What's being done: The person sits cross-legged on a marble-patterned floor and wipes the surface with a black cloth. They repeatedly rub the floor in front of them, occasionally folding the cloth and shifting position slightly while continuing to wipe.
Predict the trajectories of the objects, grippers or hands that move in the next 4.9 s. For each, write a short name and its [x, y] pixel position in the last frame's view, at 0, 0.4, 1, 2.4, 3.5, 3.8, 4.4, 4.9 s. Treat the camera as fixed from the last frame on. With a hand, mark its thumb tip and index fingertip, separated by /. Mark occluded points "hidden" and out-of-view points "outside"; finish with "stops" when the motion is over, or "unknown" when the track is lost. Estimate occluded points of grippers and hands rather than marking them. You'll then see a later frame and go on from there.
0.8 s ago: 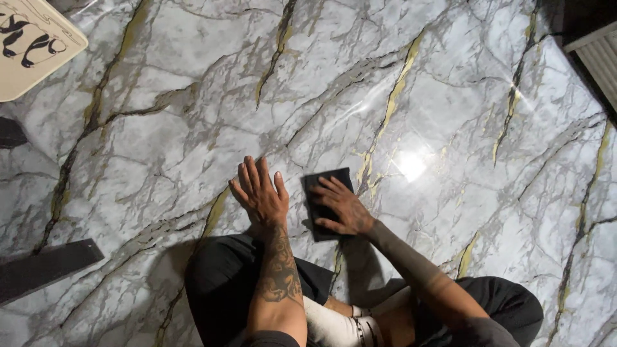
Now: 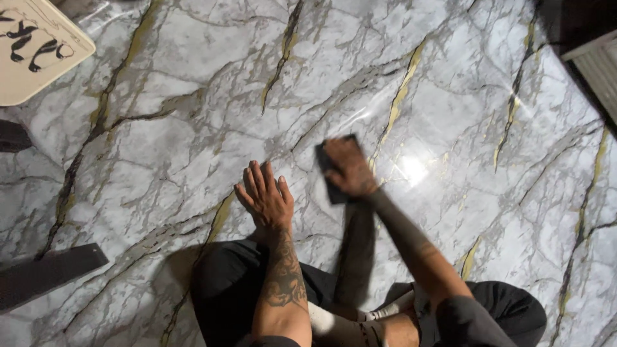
black folded cloth: [343, 169] [357, 160] [359, 164] [418, 105] [354, 192] [426, 136] [329, 176] [385, 217]
right hand: [322, 173]/[324, 144] [338, 164]/[341, 138] [338, 174]/[335, 150] [396, 101]/[409, 78] [339, 200]/[340, 178] [408, 128]/[423, 112] [303, 184]/[304, 161] [372, 220]/[373, 199]

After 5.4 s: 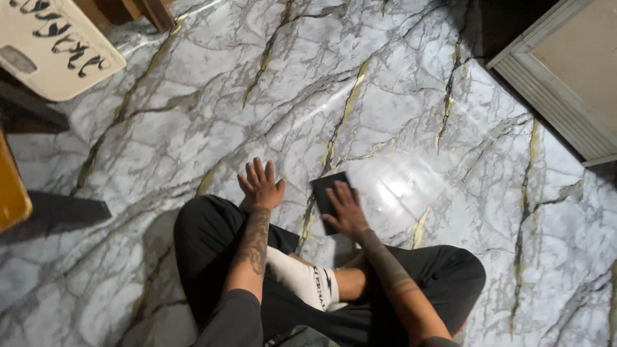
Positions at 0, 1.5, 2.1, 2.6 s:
black folded cloth: [335, 203] [365, 192] [362, 192] [332, 192]
left hand: [285, 180]/[269, 162] [301, 188]/[299, 170] [245, 163]/[224, 156] [247, 161]/[227, 154]
right hand: [322, 216]/[327, 189] [350, 201]/[363, 181] [326, 215]/[336, 200] [319, 198]/[321, 173]

